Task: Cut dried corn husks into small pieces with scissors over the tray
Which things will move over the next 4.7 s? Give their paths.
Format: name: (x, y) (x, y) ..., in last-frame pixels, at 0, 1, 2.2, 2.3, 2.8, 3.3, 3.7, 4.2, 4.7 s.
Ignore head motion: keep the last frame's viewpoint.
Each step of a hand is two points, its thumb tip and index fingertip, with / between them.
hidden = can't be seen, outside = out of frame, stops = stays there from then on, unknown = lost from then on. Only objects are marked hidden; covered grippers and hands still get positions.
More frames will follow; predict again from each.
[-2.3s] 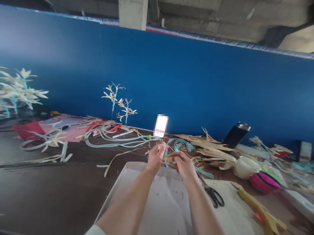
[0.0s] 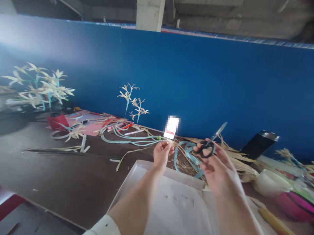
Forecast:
black-handled scissors: (210, 143) (171, 163) (179, 160) (179, 160) (181, 162) (187, 158) (193, 158) (200, 160) (192, 161)
small corn husk piece: (173, 144) (163, 138) (174, 143) (174, 143) (174, 144) (174, 147) (181, 156) (188, 154) (182, 153)
left hand: (171, 143)/(169, 144) (163, 139)/(161, 141) (171, 145)/(170, 147) (172, 145)/(170, 147) (172, 145)/(171, 147) (176, 147)/(174, 146) (185, 155)/(181, 153) (189, 160)/(187, 156) (181, 149)/(178, 150)
right hand: (205, 149)/(206, 140) (167, 165)/(166, 161) (174, 160)/(173, 156) (175, 160)/(174, 155) (176, 160)/(174, 156) (182, 156)/(180, 155) (188, 156)/(187, 154) (191, 157)/(195, 154) (184, 157)/(187, 155)

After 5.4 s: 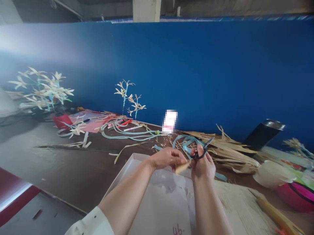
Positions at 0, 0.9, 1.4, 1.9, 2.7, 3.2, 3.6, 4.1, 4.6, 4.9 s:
black-handled scissors: (202, 151) (199, 151) (205, 155) (207, 159) (203, 153) (210, 154) (209, 155) (209, 155) (205, 156) (203, 155)
bunch of dried corn husks: (222, 142) (222, 142) (222, 142) (223, 140) (225, 118) (231, 135) (234, 146) (235, 152) (228, 151) (227, 149)
left hand: (187, 161)/(186, 163) (198, 179)/(202, 188) (205, 138)/(204, 140) (212, 143)/(214, 143) (205, 119)/(205, 122) (205, 130)/(200, 134) (204, 143)/(196, 141) (187, 140)/(188, 141) (186, 142)/(185, 143) (188, 143)/(186, 144)
right hand: (199, 144)/(197, 147) (195, 144)/(194, 148) (205, 148)/(200, 151) (210, 151)/(204, 152) (200, 146)/(200, 148) (208, 145)/(214, 147) (205, 146)/(212, 149) (208, 146)/(211, 149) (202, 145)/(204, 148) (197, 145)/(200, 146)

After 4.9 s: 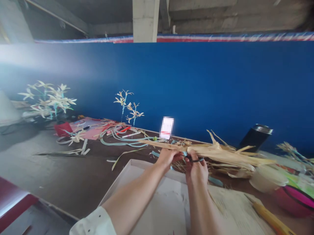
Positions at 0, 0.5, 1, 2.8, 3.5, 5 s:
black-handled scissors: (197, 159) (198, 157) (198, 158) (189, 157) (178, 155) (202, 156)
bunch of dried corn husks: (219, 153) (216, 142) (214, 140) hidden (201, 130) (223, 142)
left hand: (182, 148)/(181, 150) (197, 152)/(196, 141) (190, 142)/(192, 145) unknown
right hand: (191, 150)/(194, 151) (189, 153)/(198, 151) (192, 151)/(200, 151) (187, 148)/(184, 152) (175, 152)/(172, 155) (199, 149)/(198, 155)

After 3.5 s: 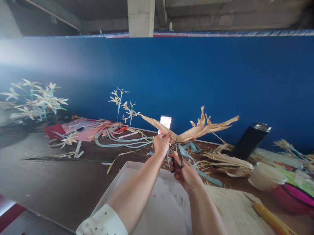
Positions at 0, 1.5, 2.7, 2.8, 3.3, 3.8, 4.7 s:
black-handled scissors: (177, 157) (201, 156) (173, 166) (173, 165) (170, 166) (178, 168) (178, 170)
bunch of dried corn husks: (200, 130) (223, 141) (218, 159) stops
narrow corn husk strip: hidden hidden (163, 131) (161, 133) (161, 133) (161, 138) (163, 138)
left hand: (172, 131)/(171, 138) (197, 139)/(196, 144) (169, 152)/(169, 151) (169, 152)/(168, 152) (169, 154)/(168, 154) (165, 151)/(165, 152) (165, 152)/(163, 150)
right hand: (174, 153)/(170, 156) (198, 150)/(197, 156) (171, 164)/(175, 166) (172, 165)/(175, 166) (172, 167)/(174, 165) (181, 170)/(181, 169) (181, 169)/(183, 168)

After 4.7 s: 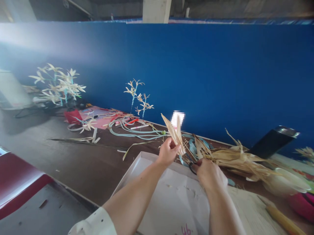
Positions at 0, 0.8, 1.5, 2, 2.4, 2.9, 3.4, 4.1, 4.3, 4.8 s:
long pointed corn husk strip: (171, 132) (170, 132) (201, 138) (205, 139) (201, 138) (195, 140) (192, 141) (197, 141) (197, 144) (179, 137)
narrow corn husk strip: (179, 133) (178, 132) (181, 136) (177, 144) (175, 142) (177, 140) stops
left hand: (179, 146)/(177, 144) (178, 145)/(177, 144) (186, 148)/(185, 147) (177, 152)/(176, 152) (174, 149)/(174, 149) (184, 148)/(183, 147) (186, 151)/(184, 152) (190, 155)/(185, 157) (190, 157)/(185, 158) (178, 145)/(176, 148)
right hand: (195, 164)/(196, 164) (194, 161)/(194, 163) (195, 149)/(193, 150) (198, 150)/(198, 149) (195, 150)/(195, 149) (192, 150)/(191, 149) (190, 151)/(189, 151) (192, 150)/(191, 151) (193, 149)/(192, 150) (201, 156)/(201, 151)

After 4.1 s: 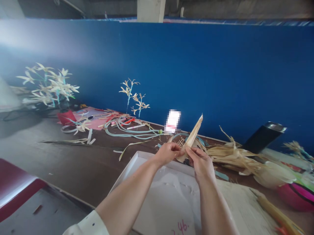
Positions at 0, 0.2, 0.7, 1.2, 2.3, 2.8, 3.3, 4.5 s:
black-handled scissors: hidden hidden hidden (188, 163) (193, 144) (195, 144) (191, 144) (188, 159)
long pointed corn husk strip: (191, 138) (191, 142) (174, 135) (176, 136) (184, 134) stops
left hand: (185, 153)/(180, 154) (185, 154)/(180, 155) (174, 144)/(171, 146) (175, 146)/(173, 148) (181, 148)/(180, 149) (182, 147)/(180, 149) (183, 148)/(181, 149) (173, 142)/(173, 143)
right hand: (187, 147)/(186, 149) (188, 146)/(187, 147) (196, 153)/(196, 148) (191, 165)/(190, 164) (184, 151)/(186, 147) (186, 150)/(188, 148) (183, 150)/(184, 150) (183, 161)/(189, 168)

